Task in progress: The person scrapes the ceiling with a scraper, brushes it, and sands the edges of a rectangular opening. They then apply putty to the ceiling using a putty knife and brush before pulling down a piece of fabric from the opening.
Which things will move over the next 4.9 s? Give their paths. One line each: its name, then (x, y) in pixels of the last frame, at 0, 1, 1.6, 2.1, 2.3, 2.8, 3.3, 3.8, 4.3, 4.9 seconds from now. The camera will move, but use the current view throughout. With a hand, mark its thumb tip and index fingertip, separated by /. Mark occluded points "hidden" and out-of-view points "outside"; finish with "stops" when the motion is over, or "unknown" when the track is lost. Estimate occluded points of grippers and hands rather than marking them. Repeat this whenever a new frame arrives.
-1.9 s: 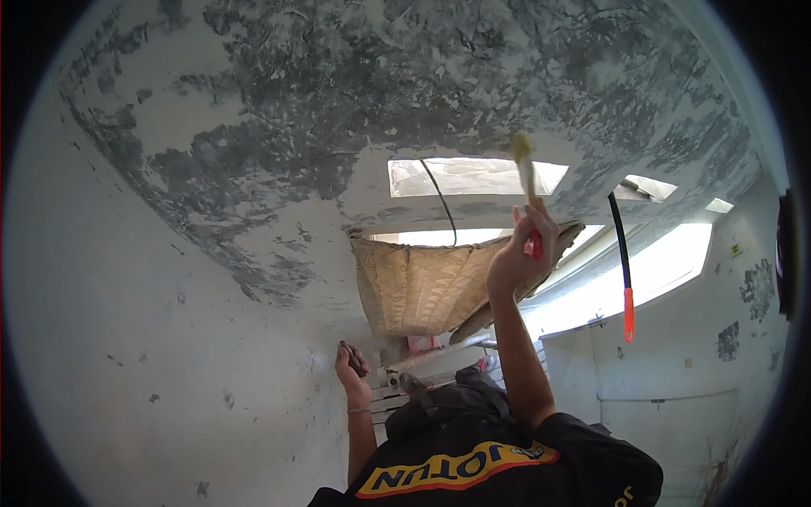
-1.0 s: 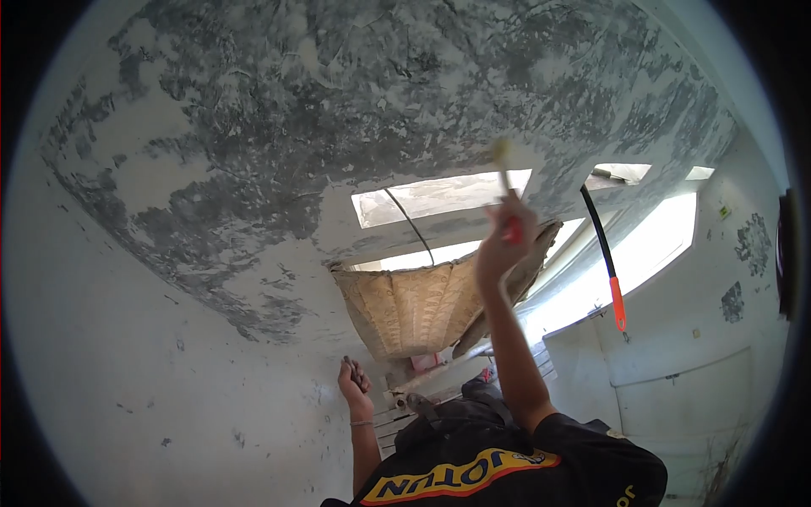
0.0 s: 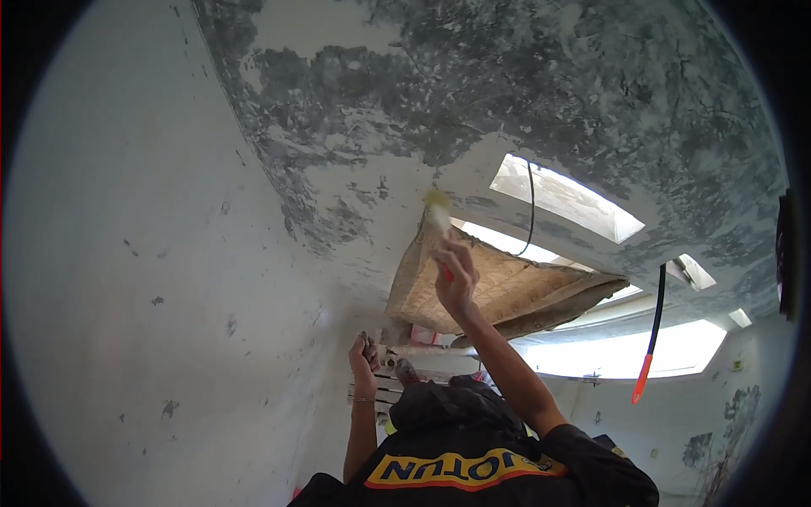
paintbrush with red-tipped handle: (442, 232) (450, 234) (592, 292) (542, 281) (616, 296) (595, 294) (568, 294) (602, 290) (606, 290) (573, 267)
beige patterned fabric: (488, 286) (488, 286) (488, 286) (488, 286) (488, 286) (488, 286) (488, 286) (529, 287) (530, 286) (520, 280)
small folded piece of sandpaper: (369, 350) (377, 344) (403, 332) (445, 321) (439, 335) (460, 322) (528, 284) (538, 302) (539, 310) hidden
left hand: (359, 335)/(369, 343) (368, 329)/(378, 339) (397, 312)/(405, 323) (439, 299)/(450, 311) (432, 314)/(441, 326) (458, 301)/(461, 314) (540, 282)/(537, 266) (538, 305)/(544, 284) (533, 312)/(547, 285) (532, 317)/(547, 285)
right hand: (435, 258)/(432, 252) (461, 250)/(459, 246) (593, 294)/(595, 293) (546, 291)/(548, 286) (616, 296)/(617, 294) (592, 293)/(593, 291) (569, 302)/(572, 299) (596, 298)/(598, 292) (603, 289)/(604, 286) (580, 269)/(581, 266)

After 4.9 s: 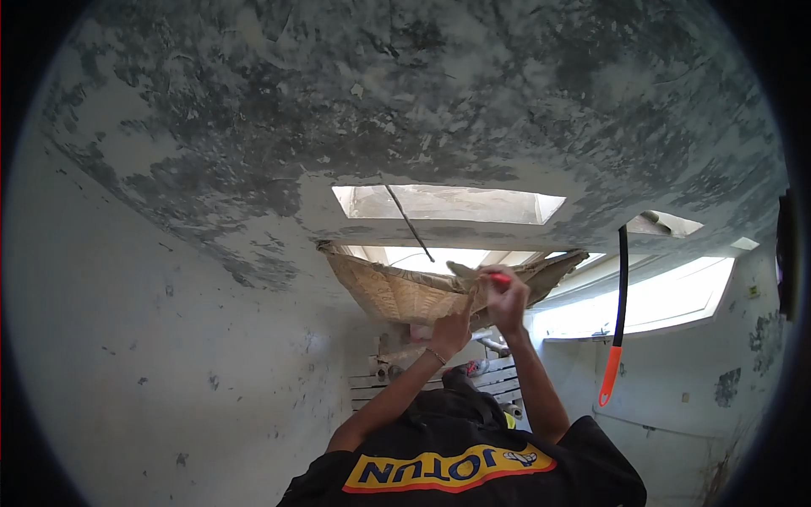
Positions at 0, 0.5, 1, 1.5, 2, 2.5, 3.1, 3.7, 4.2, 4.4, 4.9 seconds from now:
paintbrush with red-tipped handle: (476, 274) (449, 281) (371, 260) (537, 280) (594, 275) (591, 279) (599, 328) (629, 270) (645, 263) (627, 265) (623, 288)
beige patterned fabric: (428, 295) (422, 296) (444, 299) (459, 301) (481, 304) (490, 305) (507, 303) (537, 289) (557, 283) (566, 284) (595, 290)
small folded piece of sandpaper: hidden hidden hidden (469, 319) (470, 320) (472, 317) (486, 308) (550, 291) (551, 290) hidden hidden
left hand: (465, 324)/(472, 288) (469, 333)/(468, 323) (474, 328)/(470, 305) (470, 318)/(473, 294) (473, 320)/(474, 295) (475, 317)/(476, 294) (491, 306)/(487, 282) (554, 288)/(548, 269) (555, 289)/(549, 268) (548, 287)/(541, 289) (566, 296)/(561, 301)
right hand: (485, 274)/(486, 270) (449, 282)/(450, 279) (376, 266)/(375, 258) (544, 285)/(545, 280) (586, 282)/(590, 277) (588, 288)/(588, 284) (608, 344)/(609, 340) (630, 278)/(634, 274) (649, 272)/(652, 269) (629, 277)/(632, 273) (627, 288)/(628, 287)

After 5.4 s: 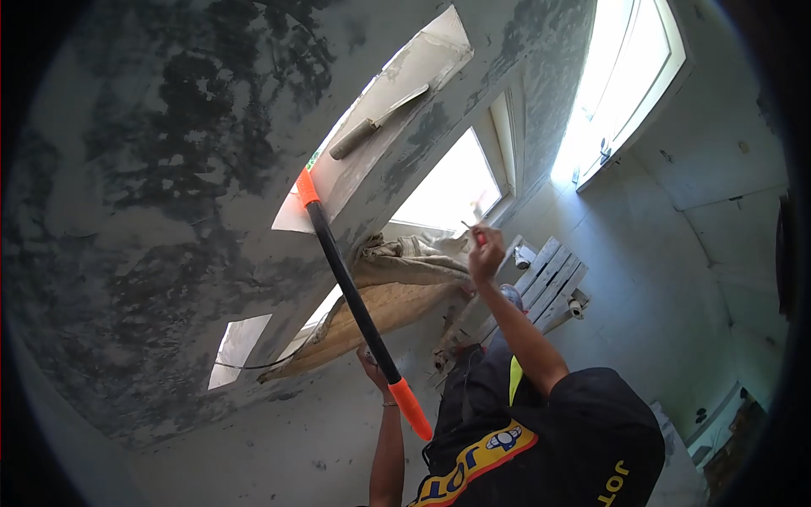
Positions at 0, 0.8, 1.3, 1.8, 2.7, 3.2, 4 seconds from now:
paintbrush with red-tipped handle: (473, 231) (444, 263) (405, 288) (470, 251) (424, 220) (487, 202) hidden
beige patterned fabric: (393, 292) (392, 285) (408, 280) (402, 285) (394, 271) (396, 271) (391, 299)
left hand: (377, 353)/(369, 345) (373, 377)/(377, 371) (396, 368)/(397, 363) (394, 379)/(403, 375) (395, 394)/(404, 394) (407, 405)/(413, 402) (414, 403)/(419, 402)
right hand: (469, 241)/(459, 239) (444, 267)/(438, 265) (438, 282)/(433, 281) (456, 260)/(455, 253) (433, 236)/(428, 209) (459, 236)/(463, 240) (419, 328)/(422, 333)

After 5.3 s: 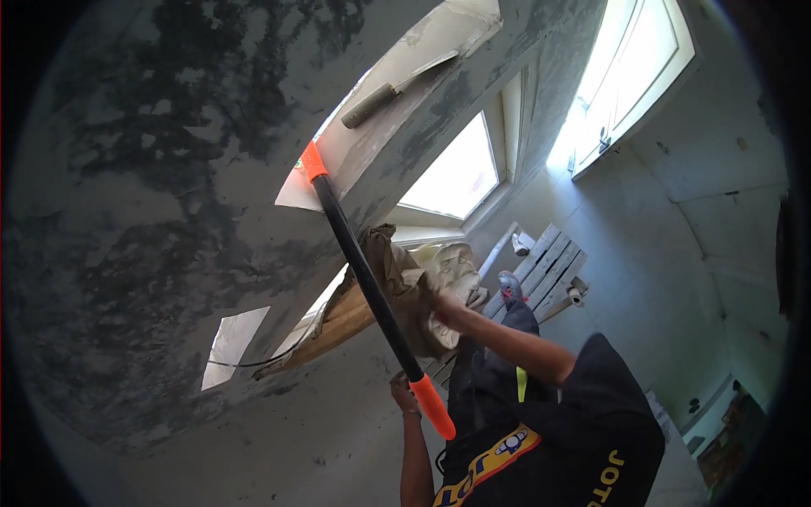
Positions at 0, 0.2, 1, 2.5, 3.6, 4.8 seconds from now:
paintbrush with red-tipped handle: hidden hidden (432, 340) (470, 327) (553, 199) (563, 132)
beige patterned fabric: (404, 289) (406, 295) (408, 288) (434, 271) (421, 287) (426, 251)
left hand: (398, 374)/(406, 371) (395, 374)/(399, 368) (424, 356)/(417, 351) (429, 372)/(438, 372) (379, 382)/(394, 378) (436, 371)/(434, 371)
right hand: (428, 301)/(426, 305) (425, 344)/(426, 345) (421, 355)/(421, 360) (494, 314)/(496, 312) (537, 214)/(535, 221) (546, 149)/(539, 132)

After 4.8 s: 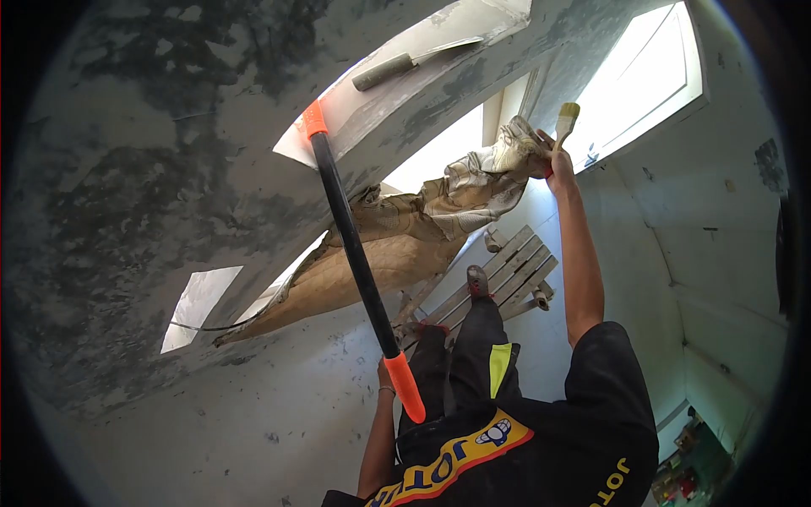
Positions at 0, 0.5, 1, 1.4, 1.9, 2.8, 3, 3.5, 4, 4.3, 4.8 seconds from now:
paintbrush with red-tipped handle: (560, 137) (659, 90) (638, 91) (625, 92) (611, 94) (572, 103) (653, 61) (636, 52) (618, 43) (576, 122) (586, 119)
beige patterned fabric: (405, 231) (447, 185) (484, 173) (470, 179) (436, 213) (413, 229) (430, 208) (464, 160) (439, 206) (434, 219) (433, 211)
left hand: (400, 355)/(397, 354) (389, 356)/(397, 358) (396, 330)/(395, 328) (375, 272)/(371, 279) (371, 301)/(376, 297) (394, 337)/(394, 347) (396, 338)/(397, 347) (402, 329)/(405, 335) (404, 332)/(404, 339) (419, 318)/(420, 324) (438, 231)/(411, 229)
right hand: (541, 150)/(536, 133) (646, 89)/(644, 69) unknown

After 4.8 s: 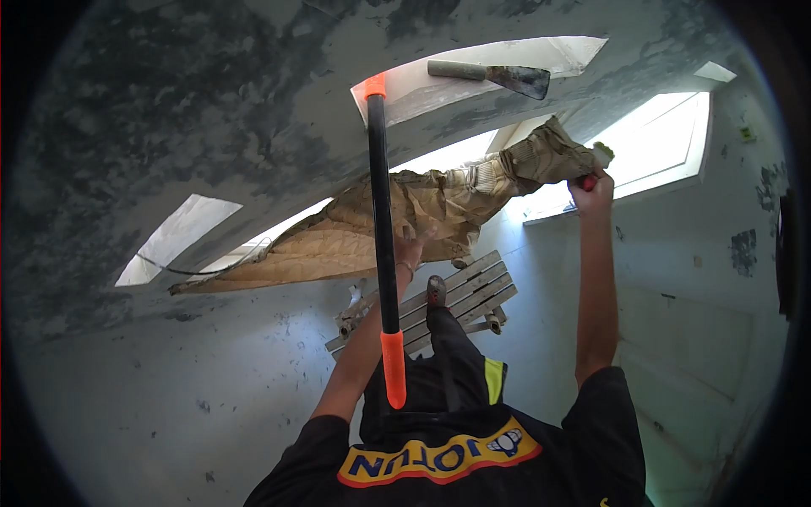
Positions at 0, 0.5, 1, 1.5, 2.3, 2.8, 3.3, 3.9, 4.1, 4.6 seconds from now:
paintbrush with red-tipped handle: (596, 166) (684, 180) (645, 162) (564, 164) (472, 280) (355, 338) (296, 346) (80, 315) (173, 323) (50, 337)
beige patterned fabric: (418, 213) (467, 191) (453, 197) (384, 218) (335, 234) stops
small folded piece of sandpaper: hidden hidden hidden hidden hidden (325, 325) (282, 331) (243, 353) (250, 362) (253, 363)
left hand: (426, 230)/(399, 222) (395, 185)/(405, 175) (382, 196)/(388, 189) (398, 232)/(405, 234) (355, 324)/(359, 326) (321, 328)/(328, 321) (280, 332)/(283, 325) (239, 350)/(245, 343) (242, 356)/(249, 352) (243, 357)/(250, 350)
right hand: (594, 159)/(585, 149) (675, 168)/(667, 151) (643, 158)/(637, 146) (556, 164)/(549, 160) (467, 280)/(465, 286) (368, 338)/(362, 324) (307, 355)/(311, 341) (122, 337)/(92, 336) (192, 329)/(168, 320) (77, 349)/(57, 346)

